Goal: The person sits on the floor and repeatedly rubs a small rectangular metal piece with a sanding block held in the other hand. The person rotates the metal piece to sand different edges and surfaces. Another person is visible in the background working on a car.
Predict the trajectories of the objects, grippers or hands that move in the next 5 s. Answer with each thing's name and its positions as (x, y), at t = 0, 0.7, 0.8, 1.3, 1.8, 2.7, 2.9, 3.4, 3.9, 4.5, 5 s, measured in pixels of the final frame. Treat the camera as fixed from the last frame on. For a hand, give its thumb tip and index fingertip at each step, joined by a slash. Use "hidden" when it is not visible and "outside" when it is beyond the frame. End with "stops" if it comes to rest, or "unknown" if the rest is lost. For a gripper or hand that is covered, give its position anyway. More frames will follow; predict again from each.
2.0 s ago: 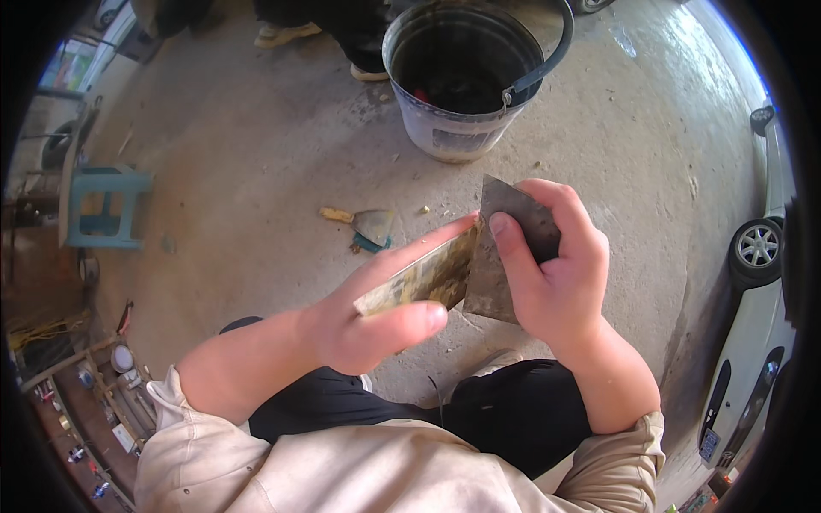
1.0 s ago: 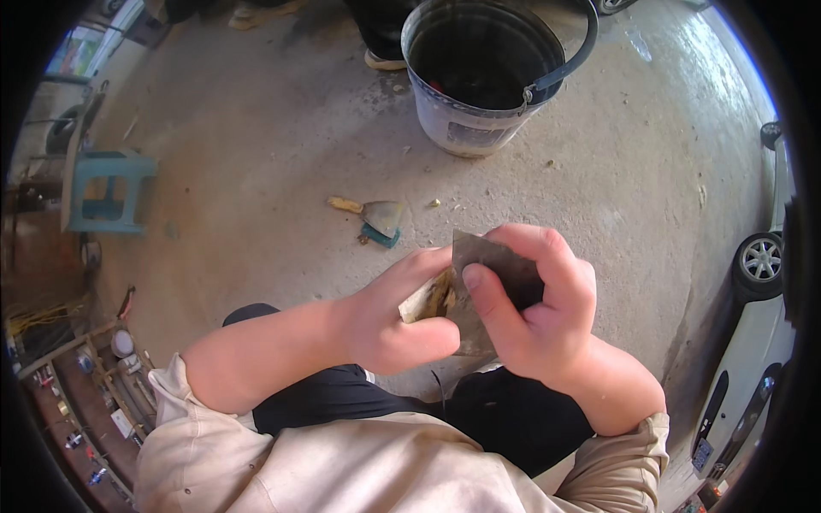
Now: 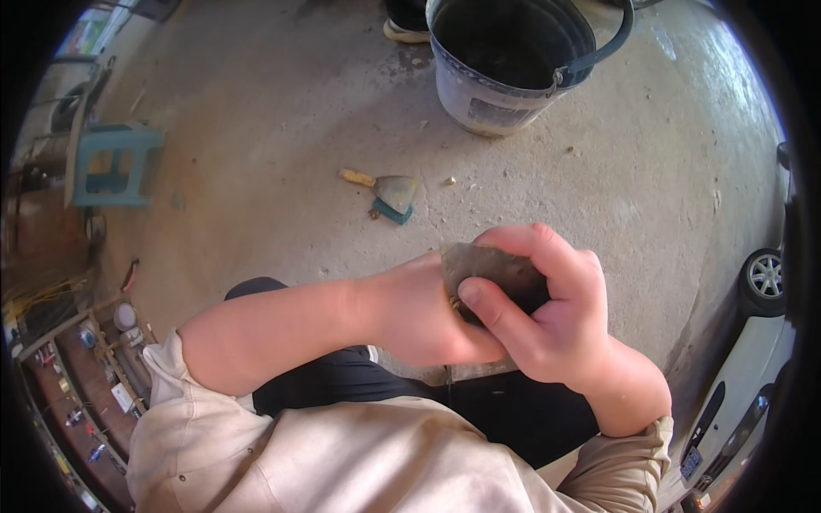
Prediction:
yellow-stained metal scraper plate: (454, 307) (470, 287) (470, 289) (468, 301) (468, 282) (469, 313) (467, 297) (474, 309) (474, 232) (464, 214) (429, 195)
dark gray metal scraper plate: (493, 282) (521, 272) (521, 273) (514, 291) (519, 263) (510, 297) (513, 272) (517, 292) (522, 236) (558, 185) (507, 190)
left hand: (500, 344)/(529, 310) (501, 322)/(509, 281) (500, 325)/(506, 284) (502, 337)/(493, 307) (500, 323)/(496, 283) (505, 346)/(488, 327) (502, 331)/(487, 303) (506, 344)/(499, 312) (511, 266)/(495, 225) (460, 196)/(452, 170) (419, 177)/(421, 170)
right hand: (478, 285)/(488, 247) (498, 265)/(519, 231) (495, 268)/(517, 233) (487, 287)/(503, 257) (495, 272)/(520, 233) (486, 299)/(503, 268) (491, 280)/(509, 243) (489, 293)/(507, 257) (526, 204)/(536, 185) (578, 195)/(595, 168) (518, 218)/(513, 203)

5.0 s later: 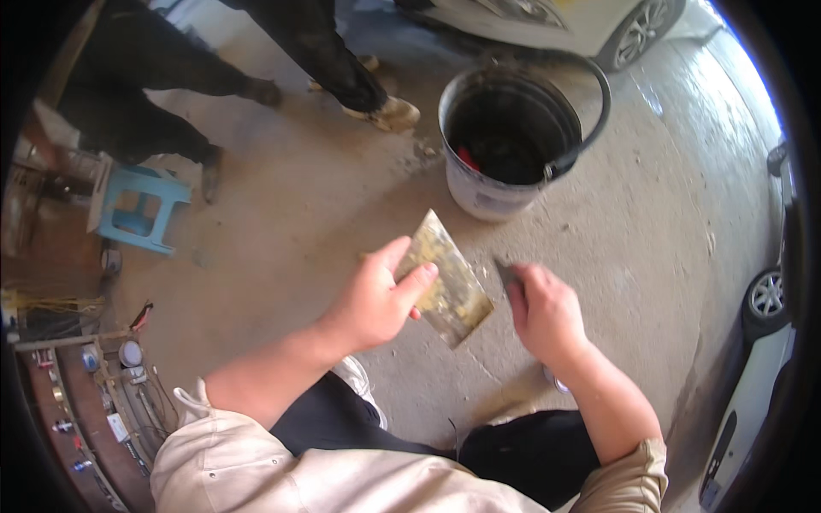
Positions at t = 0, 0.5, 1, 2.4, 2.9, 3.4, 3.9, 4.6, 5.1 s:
yellow-stained metal scraper plate: (444, 281) (450, 288) (473, 278) (472, 335) (441, 330) (459, 271) (484, 297) (467, 345) (465, 333)
dark gray metal scraper plate: (507, 274) (500, 267) (530, 286) (560, 295) (510, 349) (556, 313) (536, 300) (530, 329) (529, 331)
left hand: (437, 267)/(437, 260) (438, 282)/(437, 272) (454, 272)/(454, 251) (456, 337)/(457, 300) (428, 327)/(432, 304) (430, 271)/(446, 233) (470, 341)/(478, 288) (476, 338)/(504, 291) (495, 356)/(502, 297)
right hand: (516, 297)/(511, 284) (520, 283)/(514, 268) (537, 283)/(537, 263) (558, 303)/(567, 287) (530, 355)/(535, 347) (565, 304)/(573, 288) (559, 278)/(561, 266) (545, 312)/(564, 268) (517, 319)/(546, 289)

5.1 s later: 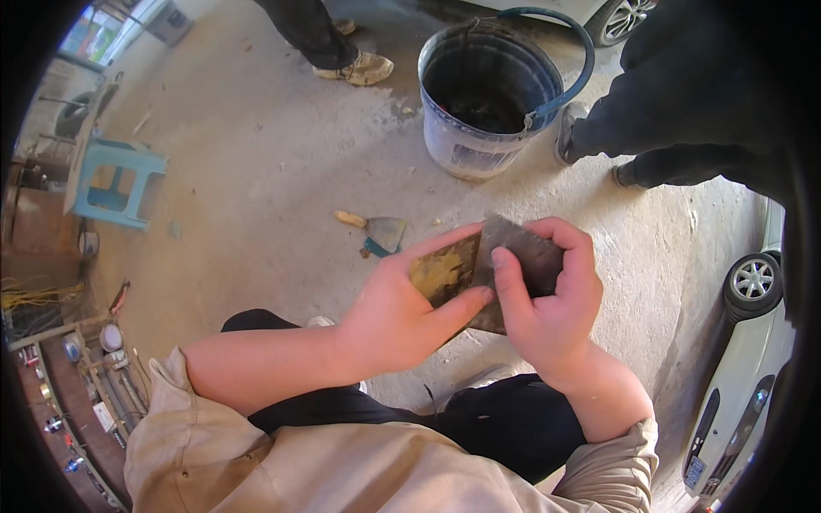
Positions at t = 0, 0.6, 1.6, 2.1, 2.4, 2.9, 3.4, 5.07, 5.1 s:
yellow-stained metal scraper plate: (444, 274) (448, 294) (432, 314) (463, 259) (445, 261) (455, 273) (445, 281) (443, 259) (443, 259)
dark gray metal scraper plate: (513, 269) (493, 293) (500, 285) (517, 258) (514, 259) (521, 258) (508, 273) (521, 245) (520, 245)
left hand: (478, 299)/(482, 237) (481, 316)/(484, 287) (455, 289)/(469, 246) (385, 391)/(481, 194) (414, 339)/(488, 187) (436, 380)/(498, 210) (439, 333)/(493, 222) (408, 282)/(492, 208) (409, 285)/(493, 208)
right hand: (499, 257)/(530, 223) (476, 289)/(491, 259) (491, 241)/(496, 221) (530, 210)/(533, 193) (523, 221)/(535, 200) (525, 226)/(539, 209) (513, 237)/(526, 217) (519, 216)/(529, 194) (518, 216)/(528, 194)

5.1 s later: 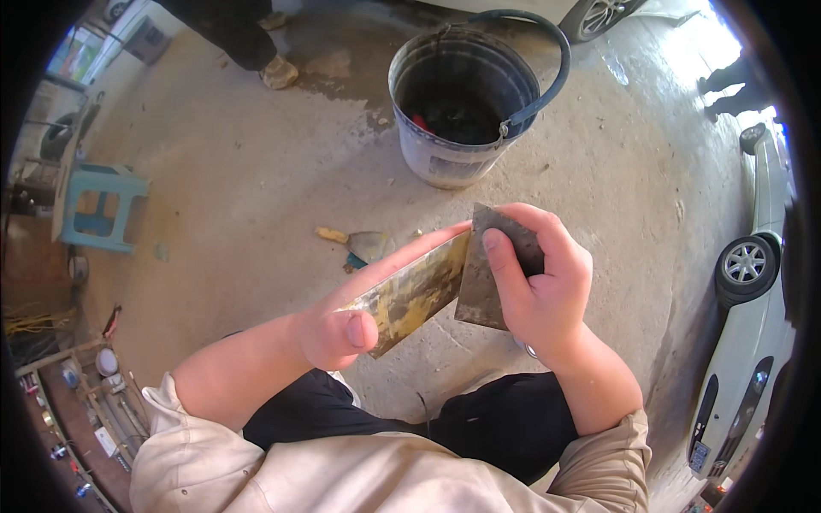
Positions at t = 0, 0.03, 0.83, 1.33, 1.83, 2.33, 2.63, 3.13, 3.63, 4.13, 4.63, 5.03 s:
yellow-stained metal scraper plate: (410, 295) (410, 295) (411, 333) (405, 316) (419, 305) (428, 274) (423, 244) (414, 265) (408, 256) (417, 259) (416, 237) (407, 264)
dark gray metal scraper plate: (495, 267) (495, 267) (458, 303) (453, 300) (459, 302) (504, 208) (501, 208) (449, 245) (470, 247) (486, 233) (497, 234) (465, 258)
left hand: (365, 337)/(464, 230) (367, 339)/(465, 230) (428, 303)/(469, 275) (433, 339)/(491, 269) (455, 355)/(471, 312) (417, 279)/(423, 257) (412, 224)/(413, 227) (407, 239)/(402, 247) (388, 243)/(399, 241) (399, 255)/(411, 245) (402, 238)/(397, 214) (398, 277)/(426, 223)
right hand: (493, 236)/(502, 213) (492, 236)/(501, 214) (447, 281)/(455, 251) (440, 298)/(445, 270) (434, 282)/(454, 263) (520, 208)/(538, 187) (504, 221)/(519, 206) (471, 264)/(456, 241) (474, 260)/(469, 240) (497, 246)/(496, 240) (504, 218)/(511, 208) (458, 257)/(484, 221)

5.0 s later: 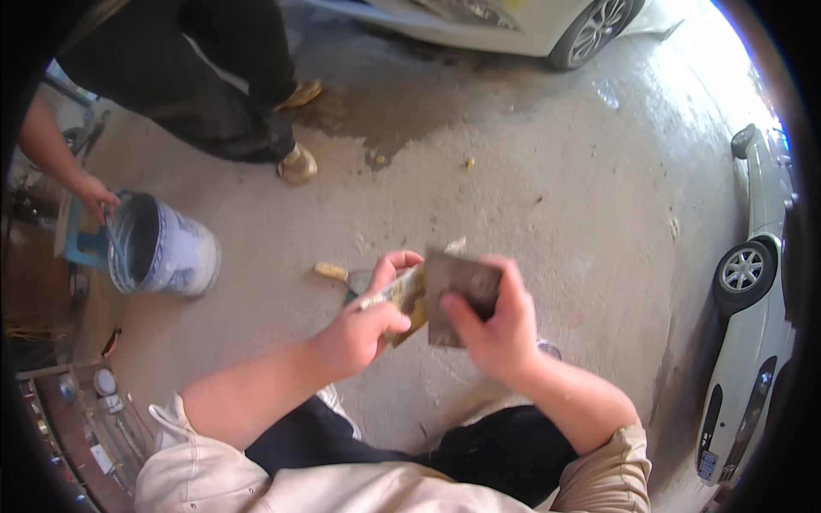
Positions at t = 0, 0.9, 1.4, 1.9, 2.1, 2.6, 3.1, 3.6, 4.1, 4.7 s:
yellow-stained metal scraper plate: (404, 303) (415, 283) (412, 285) (427, 282) (430, 273) (428, 296) (424, 299) (412, 281) (428, 287) (424, 284)
dark gray metal scraper plate: (459, 296) (472, 243) (475, 278) (481, 238) (461, 285) (499, 242) (521, 228) (471, 258) (505, 245) (488, 281)
left hand: (396, 315)/(422, 264) (395, 315)/(418, 270) (387, 314)/(414, 263) (415, 309)/(436, 270) (414, 306)/(434, 267) (413, 299)/(433, 271) (409, 308)/(436, 268) (396, 280)/(410, 259) (414, 299)/(427, 275) (409, 325)/(407, 332)
right hand: (453, 295)/(477, 261) (480, 276)/(473, 248) (475, 283)/(471, 260) (490, 275)/(480, 250) (487, 281)/(478, 257) (505, 261)/(502, 240) (525, 245)/(527, 227) (480, 280)/(475, 259) (509, 254)/(513, 241) (492, 256)/(485, 242)

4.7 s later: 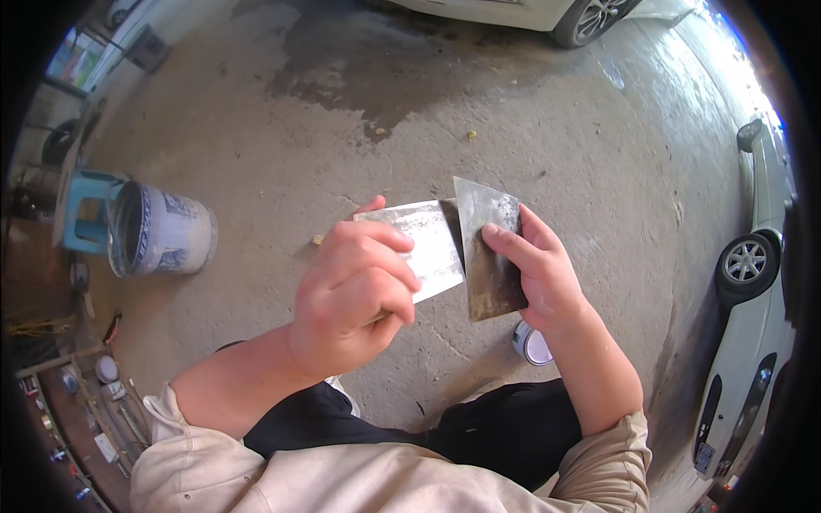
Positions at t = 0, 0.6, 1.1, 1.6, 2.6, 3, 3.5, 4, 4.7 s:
yellow-stained metal scraper plate: (421, 248) (417, 257) (419, 292) (422, 381) (415, 321) (416, 335) (411, 329) (412, 348) (414, 348)
dark gray metal scraper plate: (490, 249) (496, 243) (489, 258) (458, 306) (471, 295) (457, 320) (449, 316) (444, 334) (447, 320)
left hand: (405, 293)/(402, 299) (439, 309)/(423, 196) (443, 302)/(455, 243) (461, 350)/(460, 328) (445, 340)/(464, 291) (444, 349)/(473, 300) (447, 351)/(467, 313) (440, 360)/(459, 327) (444, 363)/(447, 338)
right hand: (494, 222)/(486, 208) (496, 221)/(500, 205) (484, 252)/(501, 219) (449, 315)/(480, 280) (448, 292)/(479, 249) (437, 319)/(454, 295) (430, 324)/(446, 296) (427, 329)/(440, 311) (427, 327)/(450, 296)

